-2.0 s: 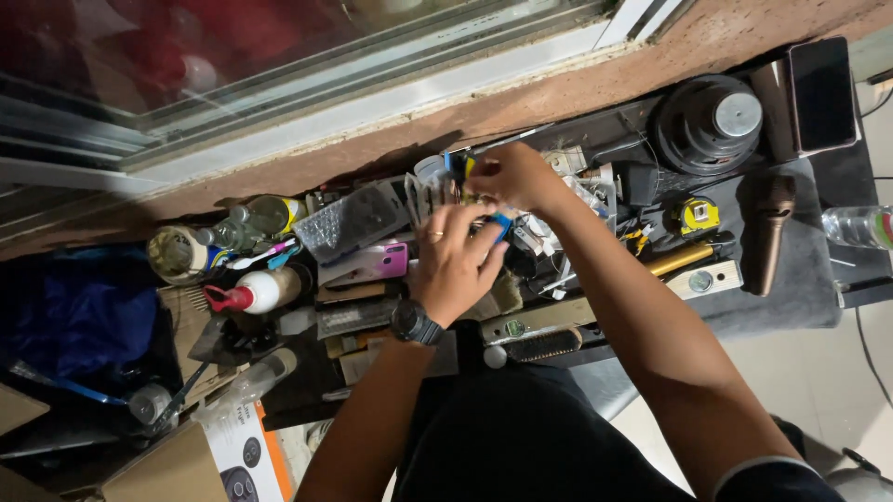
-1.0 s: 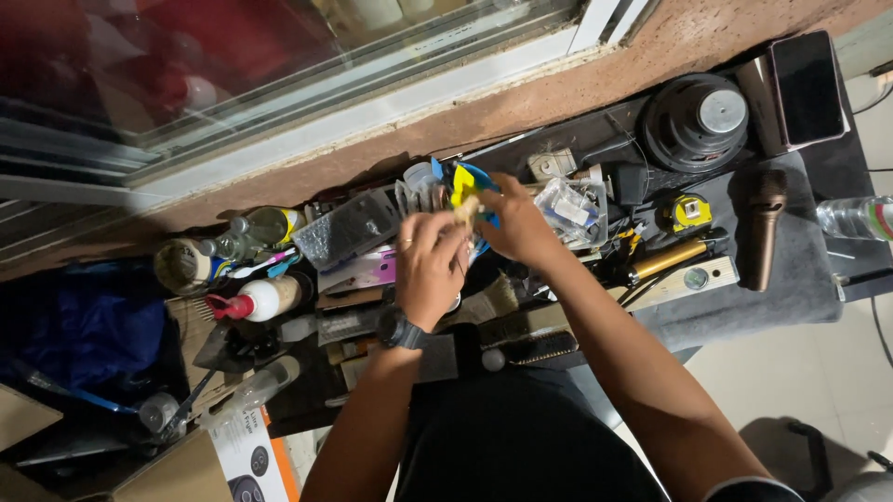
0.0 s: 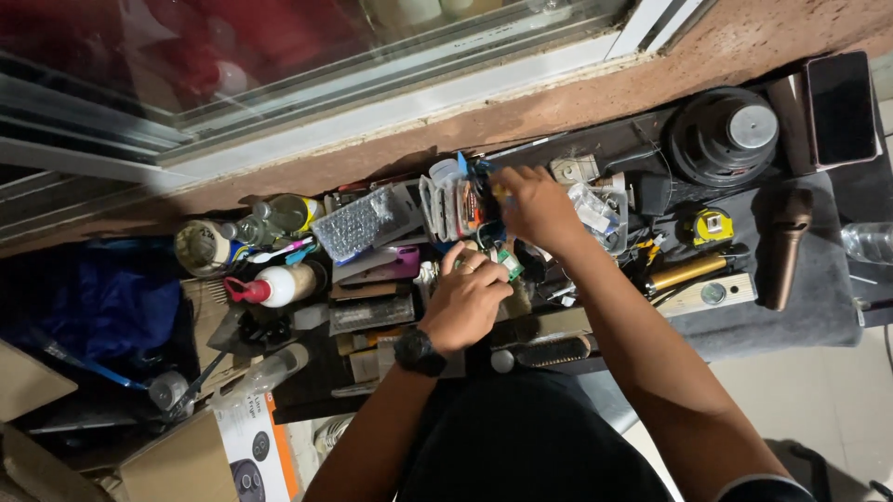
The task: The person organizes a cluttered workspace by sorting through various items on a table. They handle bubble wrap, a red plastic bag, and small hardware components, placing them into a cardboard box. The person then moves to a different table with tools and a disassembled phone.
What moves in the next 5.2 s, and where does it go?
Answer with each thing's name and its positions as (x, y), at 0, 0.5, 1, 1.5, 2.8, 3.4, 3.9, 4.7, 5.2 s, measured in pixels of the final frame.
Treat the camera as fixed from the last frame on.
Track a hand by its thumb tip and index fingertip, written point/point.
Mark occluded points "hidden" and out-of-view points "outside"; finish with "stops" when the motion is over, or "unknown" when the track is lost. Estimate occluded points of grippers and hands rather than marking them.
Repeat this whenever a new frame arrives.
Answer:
blue bowl filled with small cases and tools: (473, 204) (473, 204) (473, 204) (473, 204) (476, 200) (489, 250) (475, 253) stops
bubble wrap pouch with dark phone part: (363, 223) (363, 223) (363, 223) (363, 223) (363, 223) (363, 223) (341, 234) (384, 253) (390, 256)
white marker pen: hidden hidden hidden hidden hidden hidden hidden (380, 197) (351, 198)
left hand: (499, 292)/(505, 295) (499, 300)/(510, 294) (499, 295)/(509, 292) (499, 296)/(506, 294) (459, 191)/(421, 171) (478, 256)/(458, 241) (397, 187)/(379, 178) (380, 216)/(382, 189) (369, 216)/(366, 201)
right hand: (504, 212)/(498, 188) (496, 209)/(490, 177) (513, 220)/(518, 217) (477, 211)/(495, 203) (484, 194)/(484, 190) (525, 240)/(507, 233) (448, 183)/(457, 186) (435, 189)/(444, 183) (435, 198)/(450, 201)

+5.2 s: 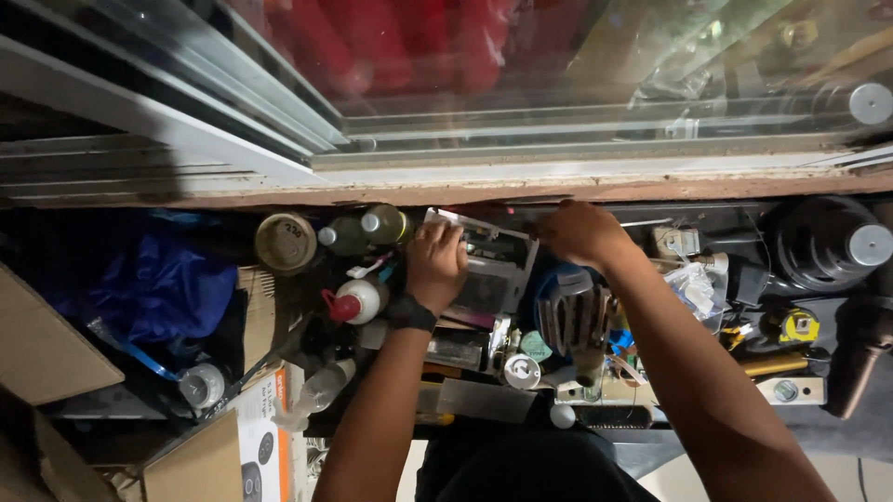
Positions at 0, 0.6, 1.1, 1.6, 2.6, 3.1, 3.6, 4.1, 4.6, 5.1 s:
bubble wrap pouch with dark phone part: (474, 289) (477, 303) (481, 314) (479, 314) (486, 287) (484, 299) (470, 288) stops
empty clear bubble wrap pouch: (486, 402) (486, 402) (486, 402) (486, 402) (486, 402) (486, 402) (470, 397) (470, 388) (480, 383) (462, 331)
left hand: (462, 244)/(462, 227) (466, 279)/(457, 280) (463, 298)/(457, 298) (462, 288)/(457, 283) (508, 247)/(482, 223) (498, 255)/(499, 240) (418, 409)/(414, 408) (445, 438)/(438, 427) (432, 412)/(418, 407) (441, 410)/(396, 377)
right hand: (539, 241)/(547, 245) (520, 221)/(508, 220) (495, 232)/(489, 232) (490, 284)/(494, 280) (561, 230)/(562, 221) (595, 262)/(587, 247) (485, 438)/(481, 434) (469, 438)/(454, 433) (492, 414)/(486, 385) (491, 351)/(480, 325)

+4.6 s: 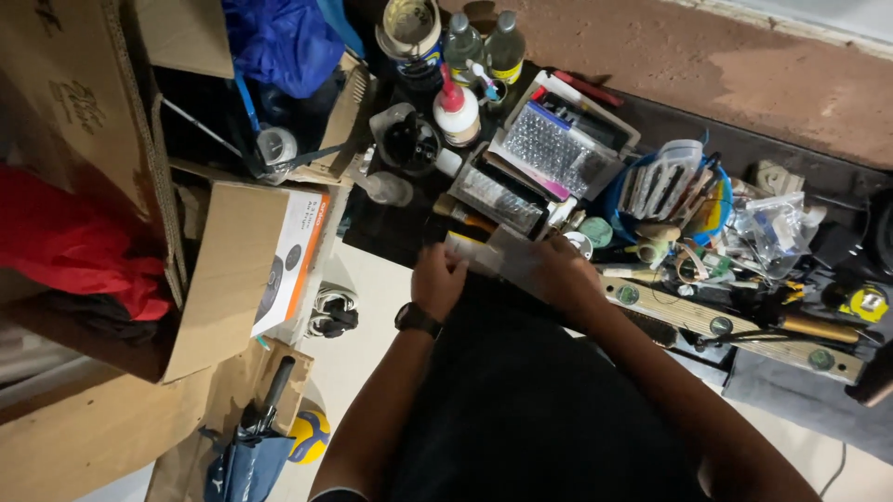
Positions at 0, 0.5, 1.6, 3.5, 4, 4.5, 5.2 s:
empty clear bubble wrap pouch: (518, 259) (528, 193) (539, 208) stops
yellow utility knife: (462, 281) (462, 281) (462, 281) (462, 281) (451, 278) (476, 371) (552, 408)
left hand: (467, 263)/(454, 256) (474, 267)/(443, 223) (478, 330)/(476, 324) (431, 260)/(424, 255) (455, 288)/(450, 287) (465, 379)/(465, 380) (521, 414)/(523, 413)
right hand: (528, 276)/(534, 247) (555, 212)/(559, 177) (498, 366)/(499, 358) unknown

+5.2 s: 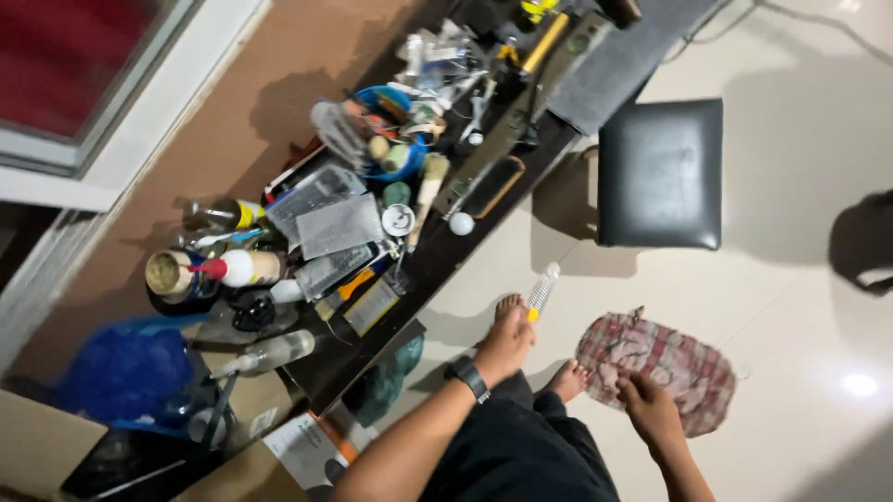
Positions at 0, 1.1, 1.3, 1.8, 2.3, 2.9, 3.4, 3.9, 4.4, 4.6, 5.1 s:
yellow utility knife: (541, 294) (421, 246) (428, 232) (424, 250) (424, 250) (424, 250) hidden hidden hidden hidden hidden
left hand: (526, 327)/(530, 325) (429, 261)/(428, 252) (430, 262)/(430, 250) (510, 283)/(516, 276) (574, 320)/(582, 315) (794, 363)/(786, 344) (751, 351)/(747, 338) outside outside outside outside
right hand: (620, 380)/(618, 381) (491, 305)/(495, 296) (493, 300)/(496, 291) (526, 284)/(529, 276) (599, 335)/(605, 330) (702, 323)/(700, 310) (871, 428)/(869, 413) outside outside outside outside

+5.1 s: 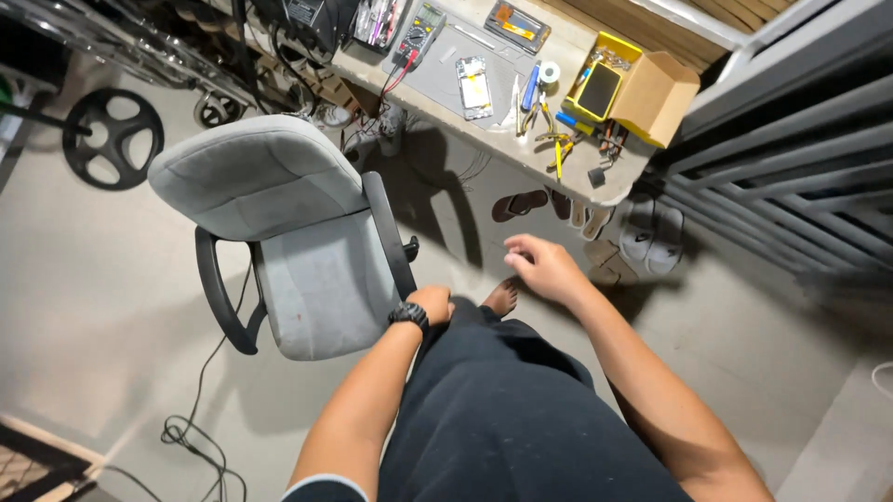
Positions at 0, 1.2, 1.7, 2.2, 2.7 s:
gray office chair: (310, 254) (306, 274) (266, 300) (267, 309) (328, 290)
left hand: (452, 305)/(446, 302) (389, 221)/(390, 226) (336, 203)/(343, 198) (341, 223)/(332, 213) (350, 223)/(348, 210)
right hand: (510, 263)/(504, 247) (438, 104)/(439, 102) (460, 117)/(461, 113) (462, 115)/(463, 110) (471, 101)/(477, 90)

